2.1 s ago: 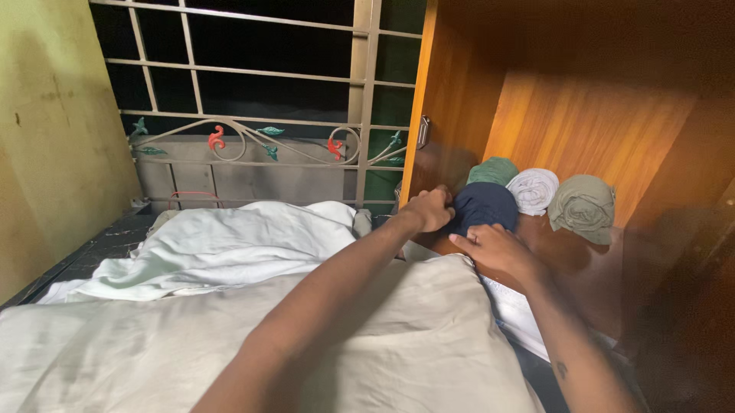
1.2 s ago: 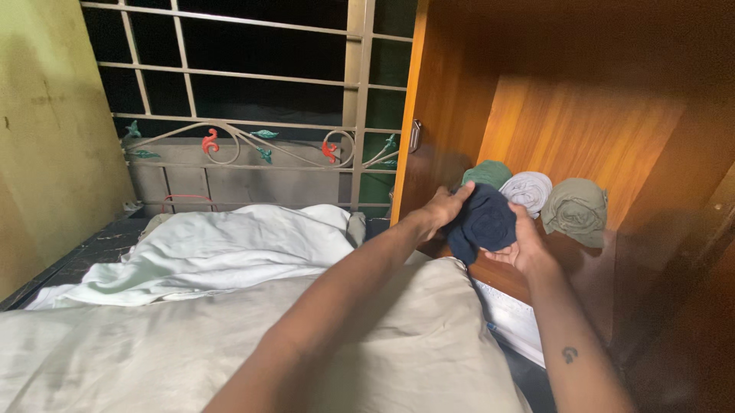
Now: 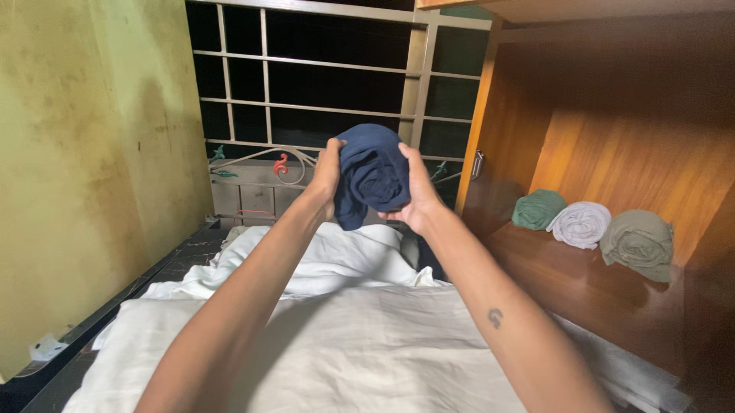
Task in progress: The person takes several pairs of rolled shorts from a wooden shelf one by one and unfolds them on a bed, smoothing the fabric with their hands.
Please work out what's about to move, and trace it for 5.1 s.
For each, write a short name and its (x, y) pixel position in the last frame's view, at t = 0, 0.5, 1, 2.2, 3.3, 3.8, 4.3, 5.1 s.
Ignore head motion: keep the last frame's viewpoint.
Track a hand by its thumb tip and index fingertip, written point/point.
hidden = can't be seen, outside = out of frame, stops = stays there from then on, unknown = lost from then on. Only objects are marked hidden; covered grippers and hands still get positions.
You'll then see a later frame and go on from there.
navy blue shorts: (372, 173) (352, 217) (353, 233) (353, 218) (347, 225) (346, 220) (347, 222) (332, 214)
left hand: (342, 142)/(361, 155) (325, 186)/(330, 193) (325, 202)/(354, 215) (319, 209)/(300, 190) (311, 198)/(345, 206) (310, 197)/(317, 204) (318, 198)/(318, 200) (308, 199)/(275, 171)
right hand: (405, 142)/(375, 171) (382, 191)/(349, 211) (381, 213)/(360, 223) (368, 218)/(403, 208) (378, 205)/(359, 211) (383, 203)/(350, 218) (383, 205)/(355, 214) (360, 228)/(387, 213)

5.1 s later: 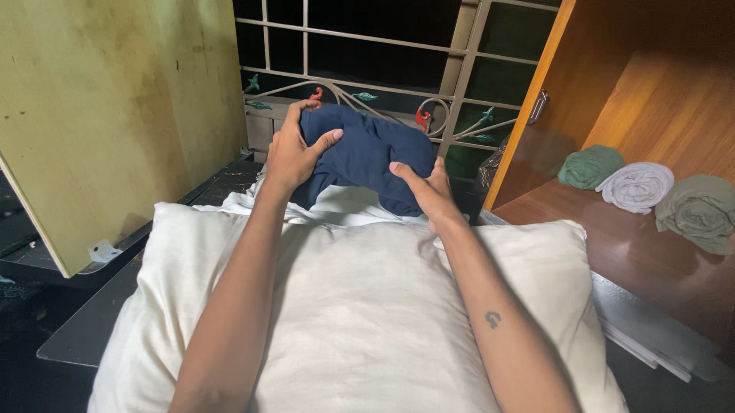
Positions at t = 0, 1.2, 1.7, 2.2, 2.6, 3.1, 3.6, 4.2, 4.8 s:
navy blue shorts: (367, 154) (393, 166) (401, 162) (392, 157) (393, 159) (393, 170) (399, 163) (406, 162) (409, 154)
left hand: (344, 133)/(312, 101) (389, 200)/(376, 134) (394, 220)/(361, 127) (363, 183)/(356, 129) (332, 182)/(352, 126) (352, 224)/(347, 130) (396, 217)/(368, 116) (405, 214)/(373, 121) (382, 201)/(379, 131)
right hand: (396, 170)/(424, 159) (428, 147)/(403, 154) (443, 148)/(403, 146) (431, 147)/(409, 152) (416, 161)/(447, 155) (409, 167)/(455, 154) (422, 146)/(400, 148) (439, 145)/(409, 146) (455, 142)/(421, 137)

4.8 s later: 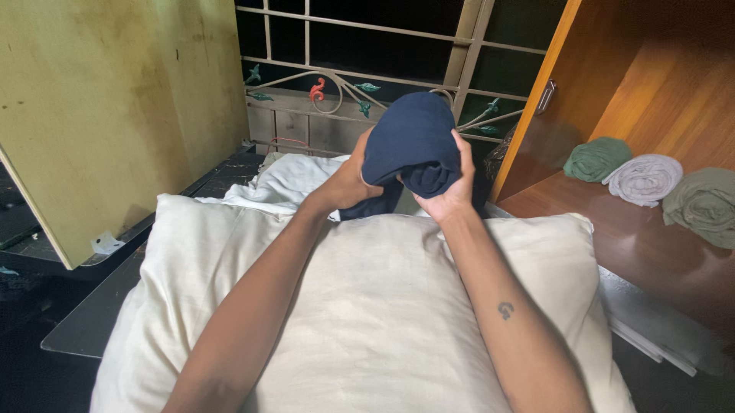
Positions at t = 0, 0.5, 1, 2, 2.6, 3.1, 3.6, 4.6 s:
navy blue shorts: (411, 147) (386, 150) (383, 178) (382, 163) (363, 156) (384, 178) (375, 158) (373, 157)
left hand: (383, 194)/(381, 123) (336, 176)/(340, 113) (342, 222)/(332, 132) (370, 189)/(366, 126) (327, 154)/(357, 109) (379, 226)/(382, 136) (368, 185)/(362, 124) (341, 174)/(361, 118)
right hand: (457, 134)/(423, 130) (421, 148)/(439, 142) (405, 171)/(437, 158) (409, 149)/(390, 154) (395, 158)/(410, 146) (388, 174)/(418, 157) (423, 150)/(407, 153) (412, 161)/(397, 161)

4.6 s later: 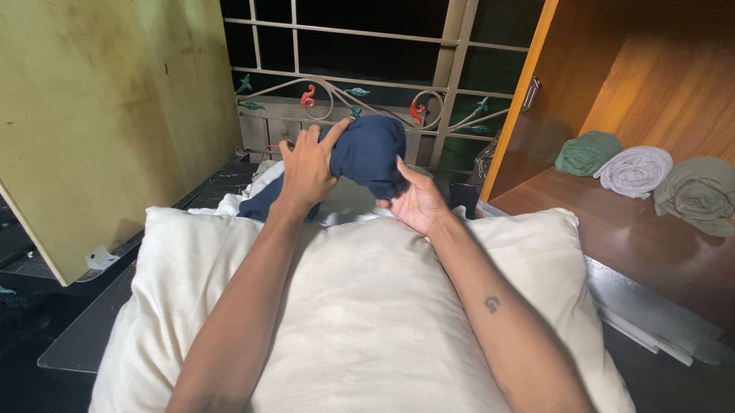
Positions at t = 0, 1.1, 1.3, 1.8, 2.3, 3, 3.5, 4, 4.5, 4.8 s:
navy blue shorts: (362, 158) (354, 188) (355, 191) (343, 187) (346, 184) (339, 108) (355, 67) (350, 148) (362, 193) (363, 195)
left hand: (331, 176)/(348, 119) (385, 199)/(380, 155) (367, 182)/(361, 168) (320, 156)/(326, 163) (325, 157)/(315, 152) (299, 23)/(288, 11) outside (317, 74)/(305, 62) (344, 189)/(331, 174) (346, 187)/(328, 195)
right hand: (401, 160)/(386, 161) (380, 169)/(388, 166) (370, 184)/(399, 162) (382, 187)/(397, 168) (396, 178)/(402, 181) (409, 71)/(411, 64) outside (417, 95)/(421, 89) (413, 191)/(421, 177) (414, 192)/(421, 195)

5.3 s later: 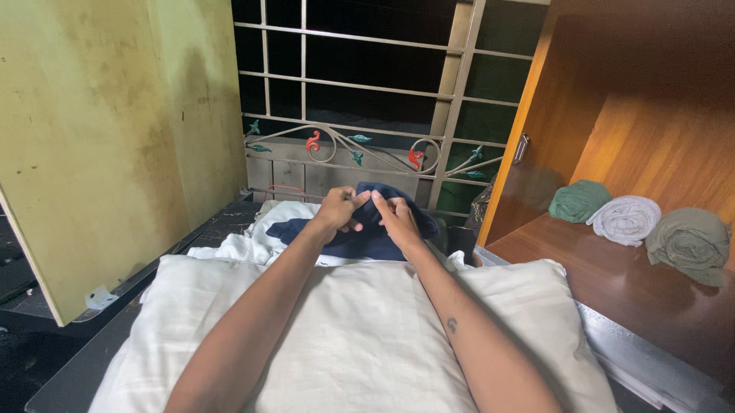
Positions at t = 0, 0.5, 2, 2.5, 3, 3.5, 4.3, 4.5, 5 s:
navy blue shorts: (363, 229) (370, 200) (362, 184) (376, 138) (361, 224) (350, 234) stops
left hand: (368, 193)/(358, 206) (359, 128)/(352, 123) (254, 38)/(252, 40) (280, 72)/(272, 62) (271, 180)/(269, 175) (278, 246)/(267, 250) (326, 268)/(327, 271) (368, 250)/(369, 250) (486, 251)/(486, 251)
right hand: (375, 196)/(382, 208) (411, 151)/(411, 149) (487, 96)/(478, 99) (481, 114)/(487, 107) (465, 207)/(453, 201) (439, 248)/(441, 263) (386, 278)/(384, 273) (396, 259)/(399, 258) (522, 234)/(519, 243)

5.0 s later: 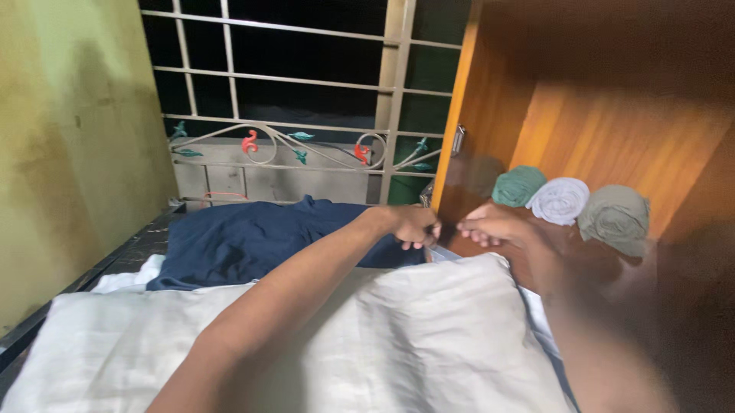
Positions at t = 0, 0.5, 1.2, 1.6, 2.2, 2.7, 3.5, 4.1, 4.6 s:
olive green rolled shorts: (614, 217) (614, 217) (626, 219) (624, 218) (620, 223) (634, 237) (608, 216) (531, 110) (362, 127)
left hand: (430, 244)/(431, 244) (483, 263)/(486, 260) (489, 272)/(494, 271) (487, 269)/(496, 271) (482, 267)/(492, 267) (476, 269)/(480, 269) (494, 241)/(500, 232) (501, 65)/(502, 69) (324, 84)/(348, 97)
right hand: (463, 224)/(462, 233) (575, 253)/(590, 252) (571, 242)/(604, 240) (565, 242)/(588, 235) (531, 232)/(554, 235) (572, 213)/(593, 213) (631, 199)/(621, 211) (579, 93)/(541, 102) (424, 108)/(378, 120)

